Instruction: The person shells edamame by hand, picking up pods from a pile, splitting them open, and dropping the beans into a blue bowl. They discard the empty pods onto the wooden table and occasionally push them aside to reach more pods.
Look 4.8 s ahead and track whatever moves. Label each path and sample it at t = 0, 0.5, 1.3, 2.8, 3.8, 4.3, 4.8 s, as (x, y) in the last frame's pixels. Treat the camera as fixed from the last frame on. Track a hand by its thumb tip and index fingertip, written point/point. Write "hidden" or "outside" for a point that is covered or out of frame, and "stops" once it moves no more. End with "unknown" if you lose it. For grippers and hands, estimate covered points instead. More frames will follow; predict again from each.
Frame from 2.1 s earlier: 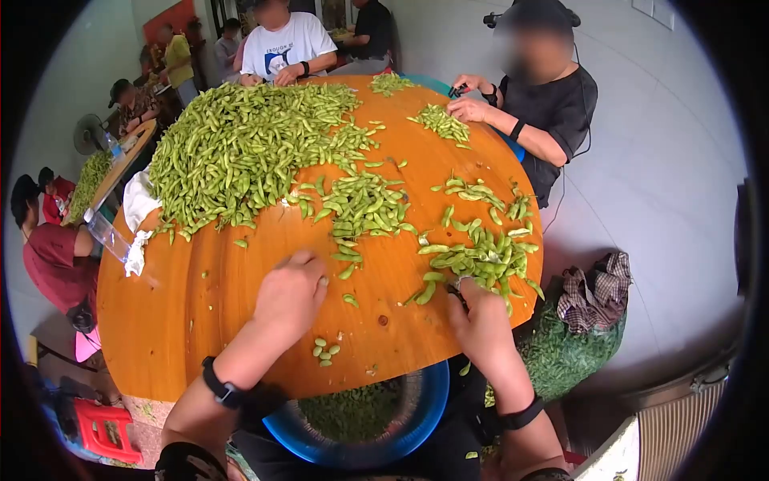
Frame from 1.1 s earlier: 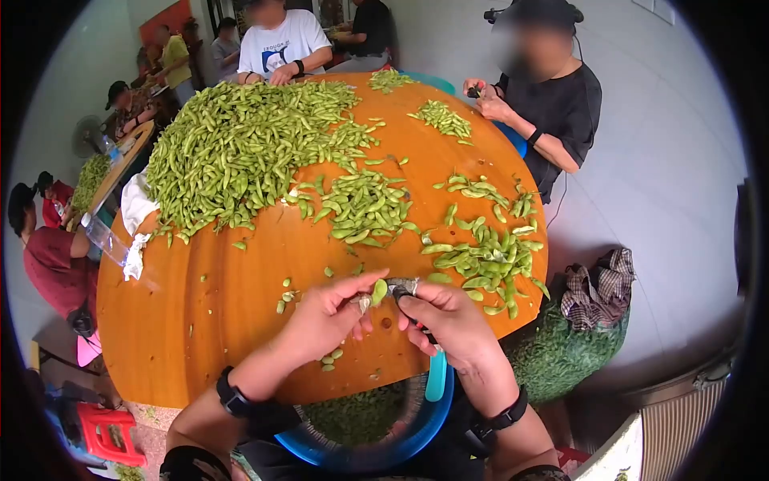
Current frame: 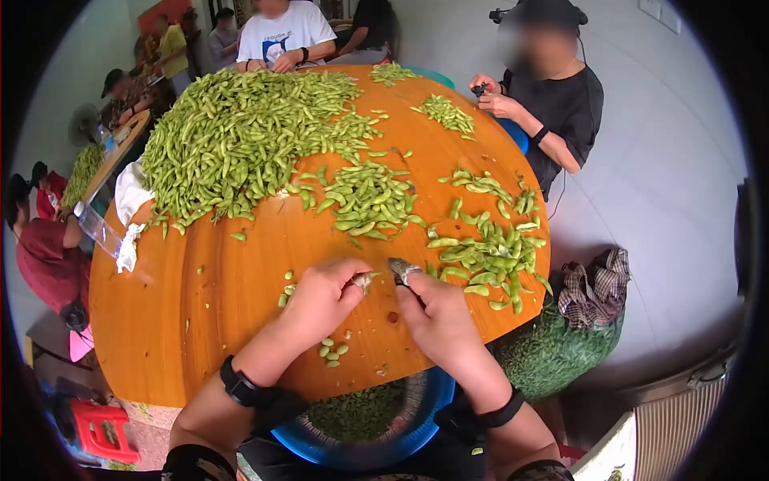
small knife with teal handle: (408, 289) (412, 325) (407, 333) (486, 261) (444, 268) (412, 332) (403, 333)
green edamame pod: (370, 277) (353, 285) (368, 279) hidden hidden hidden hidden
left hand: (362, 286)/(368, 273) (350, 272)/(361, 257) (363, 295)/(376, 270) (302, 240)/(314, 232) (361, 234)/(359, 225) (358, 294)/(372, 272) (353, 287)/(368, 275)
right hand: (402, 293)/(403, 288) (387, 300)/(384, 304) (385, 290)/(378, 299) (479, 272)/(479, 268) (441, 272)/(434, 260) (385, 298)/(374, 304) (380, 292)/(369, 292)

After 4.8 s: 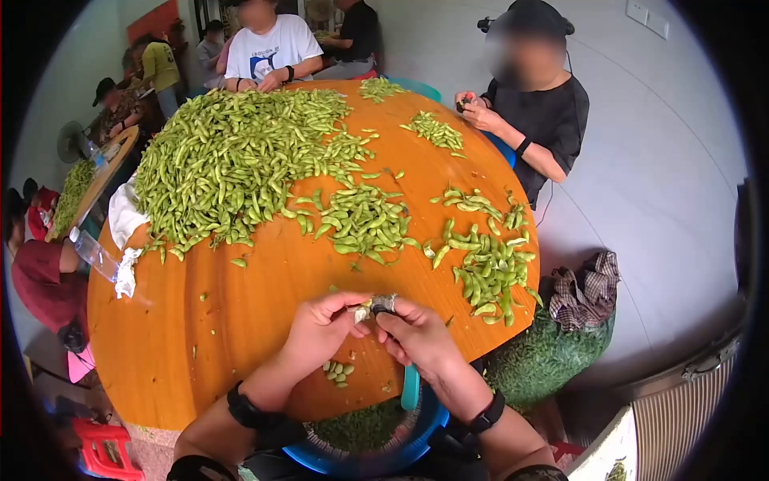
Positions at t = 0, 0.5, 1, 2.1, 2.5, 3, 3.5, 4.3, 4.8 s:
small knife with teal handle: (405, 352) (414, 347) (403, 349) (406, 346) (402, 350) (403, 349) (414, 357) (465, 335) (395, 324)
green edamame pod: (367, 305) (366, 293) (361, 299) (364, 299) (360, 302) (367, 294) (377, 309) (435, 303) (435, 303)
left hand: (356, 312)/(369, 299) (360, 309)/(371, 287) (352, 313)/(368, 285) (355, 299)/(365, 292) (344, 303)/(359, 297) (354, 310)/(355, 301) (361, 330)/(367, 311) (335, 256)/(339, 248) (356, 306)/(359, 299)
right hand: (382, 316)/(372, 316) (388, 303)/(377, 302) (374, 315)/(371, 326) (375, 306)/(369, 311) (372, 312)/(364, 316) (378, 307)/(370, 302) (392, 317)/(383, 314) (454, 300)/(444, 300) (381, 326)/(390, 328)

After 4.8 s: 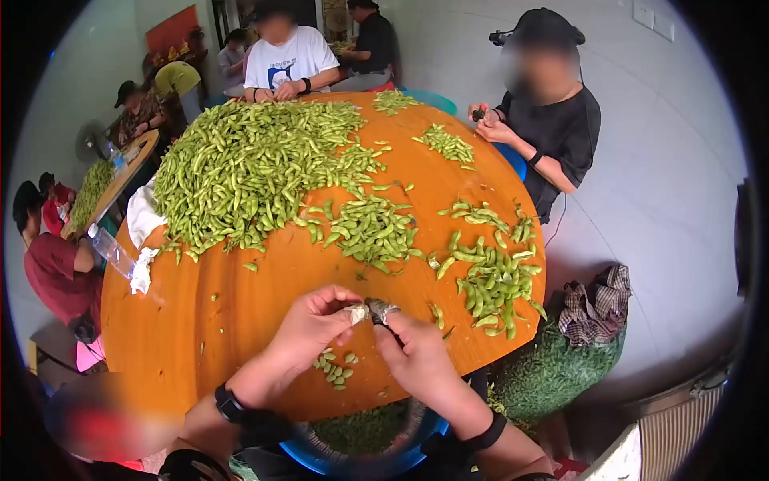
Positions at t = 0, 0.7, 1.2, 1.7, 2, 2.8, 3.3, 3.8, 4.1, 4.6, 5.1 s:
small knife with teal handle: (392, 331) (392, 356) (402, 361) (394, 347) (435, 318) (423, 358) (403, 368) (412, 367) (395, 343) (409, 338) (448, 329)
green edamame pod: (359, 309) (354, 318) (360, 316) (364, 334) (418, 310) (431, 316) (439, 319) (439, 319) (439, 319) (439, 319) hidden
green edamame pod: hidden hidden hidden hidden hidden (382, 299) (374, 315) (380, 320) (372, 324) (404, 323) (434, 320)
left hand: (356, 312)/(359, 305) (350, 329)/(359, 305) (353, 321)/(365, 311) (349, 334)/(359, 324) (344, 330)/(356, 317) (369, 308)/(381, 298) (364, 320)/(374, 312) (364, 337)/(380, 310) (362, 327)/(377, 318) (371, 331)/(389, 317) (299, 317)/(309, 301)
right hand: (378, 332)/(387, 334) (366, 333)/(367, 347) (379, 325)/(368, 324) (382, 347)/(379, 342) (435, 324)/(433, 318) (398, 326)/(396, 338) (384, 330)/(378, 333) (389, 336)/(381, 335) (382, 340)/(375, 331) (397, 338)/(406, 332) (445, 333)/(450, 322)

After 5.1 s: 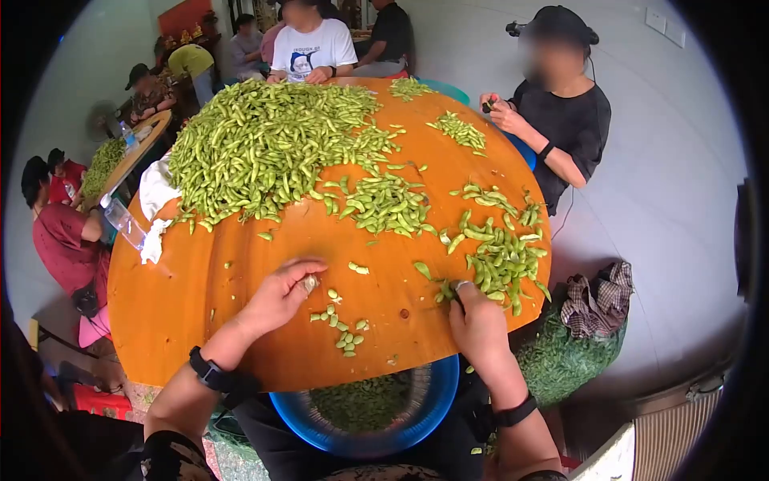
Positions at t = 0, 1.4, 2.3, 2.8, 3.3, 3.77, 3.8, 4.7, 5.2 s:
small knife with teal handle: (458, 301) (457, 299) (443, 300) (424, 334) (407, 337) (413, 330) (412, 331) (424, 323) (426, 318)
green edamame pod: hidden hidden (345, 262) (386, 287) (382, 289) (378, 289) (377, 291) (403, 296) (405, 310)
left hand: (313, 283)/(324, 267) (352, 221)/(348, 216) (340, 273)/(343, 262) (372, 299)/(392, 279) (367, 306)/(385, 273) (365, 295)/(376, 280) (364, 295)/(375, 282) (391, 303)/(400, 285) (379, 311)/(388, 311)
right hand: (455, 303)/(459, 293) (456, 304)/(462, 299) (445, 309)/(448, 303) (399, 305)/(399, 314) (390, 302)/(386, 310) (391, 306)/(388, 302) (391, 307)/(388, 303) (399, 309)/(406, 317) (408, 318)/(410, 324)

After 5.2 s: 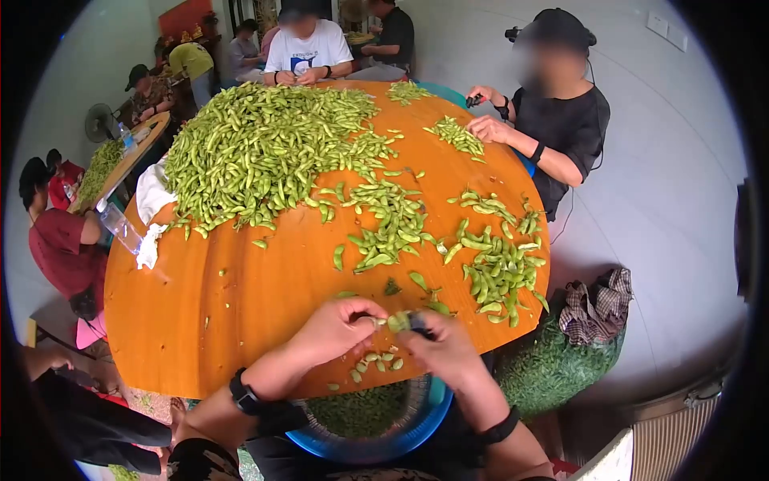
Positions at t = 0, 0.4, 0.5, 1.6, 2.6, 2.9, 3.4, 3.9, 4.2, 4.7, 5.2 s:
small knife with teal handle: (421, 331) (468, 304) (458, 310) (405, 366) (410, 356) (403, 352) (404, 350) (407, 345) (414, 352) (459, 307) (464, 308)
green edamame pod: (339, 256) (337, 253) (338, 251) (384, 320) (386, 301) (384, 305) (389, 309) (400, 304) (401, 308) hidden hidden
left hand: (373, 322)/(382, 322) (334, 260)/(326, 254) (340, 258)/(331, 254) (368, 331)/(388, 300) (363, 301)/(378, 293) (365, 305)/(383, 296) (366, 319)/(384, 300) (370, 322)/(378, 306) (379, 323)/(387, 319) (333, 294)/(333, 285) (323, 288)/(322, 278)
right hand: (402, 331)/(405, 336) (462, 308)/(467, 302) (454, 315)/(455, 307) (392, 329)/(387, 335) (398, 314)/(391, 315) (378, 315)/(379, 319) (380, 315)/(382, 320) (389, 316)/(395, 326) (396, 320)/(404, 330) (453, 309)/(460, 307) (457, 311)/(462, 307)

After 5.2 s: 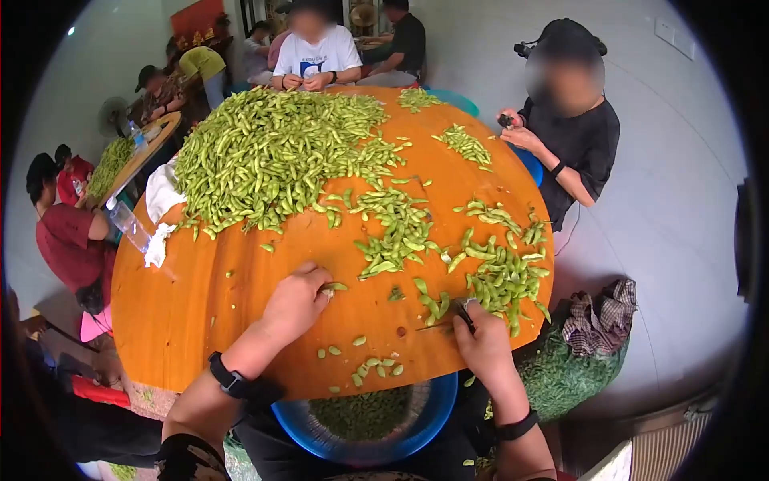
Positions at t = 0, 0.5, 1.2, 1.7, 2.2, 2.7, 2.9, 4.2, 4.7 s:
small knife with teal handle: (465, 317) (473, 313) (428, 306) (445, 334) (432, 345) (414, 356) (416, 353) (397, 344) (400, 343)
green edamame pod: (335, 286) (345, 285) (359, 284) hidden hidden hidden hidden hidden hidden
green edamame pod: hidden hidden hidden (391, 278) (401, 290) (386, 301) (383, 297) (367, 292) (372, 296)
left hand: (327, 293)/(327, 283) (410, 294)/(411, 286) (344, 284)/(350, 271) (375, 278)/(382, 275) (382, 304)/(398, 285) (372, 322)/(385, 295) (368, 314)/(384, 289) (363, 301)/(380, 300) (358, 302)/(373, 304)
right hand: (458, 319)/(463, 316) (469, 320)/(474, 312) (426, 311)/(430, 305) (425, 311)/(421, 304) (413, 309)/(410, 320) (398, 316)/(397, 321) (398, 311)/(391, 305) (380, 306)/(373, 307) (386, 303)/(377, 305)

